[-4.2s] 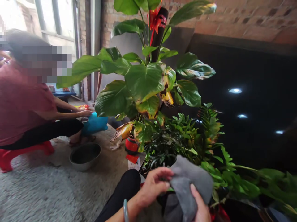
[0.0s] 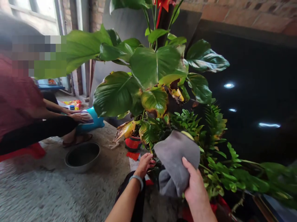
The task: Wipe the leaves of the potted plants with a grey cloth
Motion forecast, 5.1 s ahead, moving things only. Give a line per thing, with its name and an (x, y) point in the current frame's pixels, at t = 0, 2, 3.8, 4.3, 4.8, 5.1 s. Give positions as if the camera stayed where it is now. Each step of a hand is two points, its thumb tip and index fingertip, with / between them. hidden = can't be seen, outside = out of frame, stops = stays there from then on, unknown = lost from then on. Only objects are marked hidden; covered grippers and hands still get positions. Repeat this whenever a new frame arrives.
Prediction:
grey cloth with yellow underside: (176, 162) (172, 175) (176, 175) (169, 165) (166, 160) (177, 170)
left hand: (155, 153)/(151, 157) (158, 161)/(155, 164) (157, 165)/(157, 165) (158, 162)/(157, 166) (157, 161)/(155, 161) (155, 160)/(154, 158)
right hand: (181, 159)/(181, 158) (180, 167)/(177, 166) (182, 169)/(180, 169) (173, 163)/(172, 162) (169, 158)/(169, 156) (182, 163)/(180, 162)

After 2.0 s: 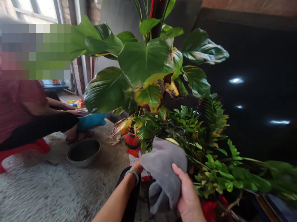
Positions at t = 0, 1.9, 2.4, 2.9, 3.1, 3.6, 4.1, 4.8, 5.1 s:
grey cloth with yellow underside: (165, 171) (170, 172) (163, 162) (159, 157) (169, 167) (170, 178) (166, 194) (165, 155) (151, 168)
left hand: (154, 158)/(151, 161) (153, 162)/(153, 162) (154, 159)/(154, 163) (153, 158)/(151, 158) (151, 157)/(151, 154) (155, 162)/(153, 162) (145, 155)/(142, 152) (141, 153)/(136, 145) (148, 157)/(149, 151)
right hand: (173, 164)/(171, 163) (175, 166)/(174, 166) (166, 160)/(167, 159) (163, 155)/(164, 153) (174, 160)/(174, 158) (176, 170)/(177, 169) (175, 181)/(168, 184) (169, 152)/(169, 151) (158, 156)/(156, 157)

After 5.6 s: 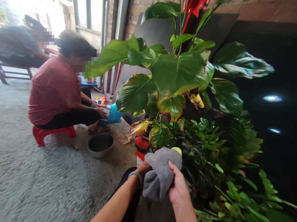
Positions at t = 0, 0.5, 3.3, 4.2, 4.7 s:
grey cloth with yellow underside: (161, 172) (160, 174) (194, 209) (175, 206) (175, 196)
right hand: (168, 162)/(167, 162) (168, 163)/(167, 163) (203, 207)/(198, 207) (184, 193)/(178, 195) (181, 189)/(177, 190)

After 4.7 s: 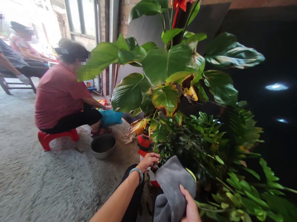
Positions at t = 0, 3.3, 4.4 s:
grey cloth with yellow underside: (174, 187) (177, 168) (200, 179)
left hand: (159, 160)/(159, 158) (160, 160)/(163, 158) (169, 164)/(165, 166)
right hand: (180, 181)/(177, 182) (184, 167)/(186, 167) (208, 180)/(207, 179)

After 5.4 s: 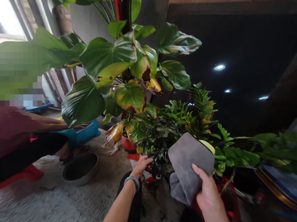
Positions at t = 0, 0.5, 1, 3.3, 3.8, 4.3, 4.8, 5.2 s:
grey cloth with yellow underside: (189, 165) (198, 168) (187, 165) (161, 169) (160, 164) (160, 164) (158, 167) (155, 169)
left hand: (155, 159)/(152, 162) (155, 159)/(151, 162) (154, 159)/(151, 162) (153, 160)/(149, 163) (152, 160)/(150, 164) (150, 160)/(148, 163) (142, 156)/(140, 155) (141, 157)/(140, 155)
right hand: (192, 165)/(195, 163) (199, 168)/(203, 167) (197, 161)/(196, 160) (164, 162)/(165, 162) (162, 163)/(165, 162) (163, 163)/(165, 161) (160, 165)/(163, 163) (156, 165)/(160, 163)

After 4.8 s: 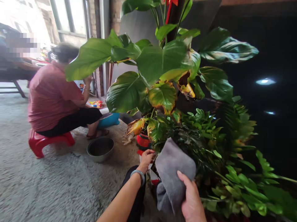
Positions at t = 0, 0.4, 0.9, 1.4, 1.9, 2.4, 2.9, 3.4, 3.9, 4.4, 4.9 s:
grey cloth with yellow underside: (174, 173) (173, 174) (173, 161) (177, 163) (175, 173) (166, 189) (162, 192) (161, 187) (160, 187) (160, 184) (181, 188)
right hand: (178, 171)/(180, 171) (176, 170)/(178, 170) (178, 160)/(180, 159) (179, 165)/(180, 162) (177, 169)/(180, 167) (172, 183)/(171, 183) (169, 183)/(168, 185) (166, 178)/(168, 177) (166, 181)/(167, 180) (169, 180)/(169, 179) (185, 183)/(184, 185)

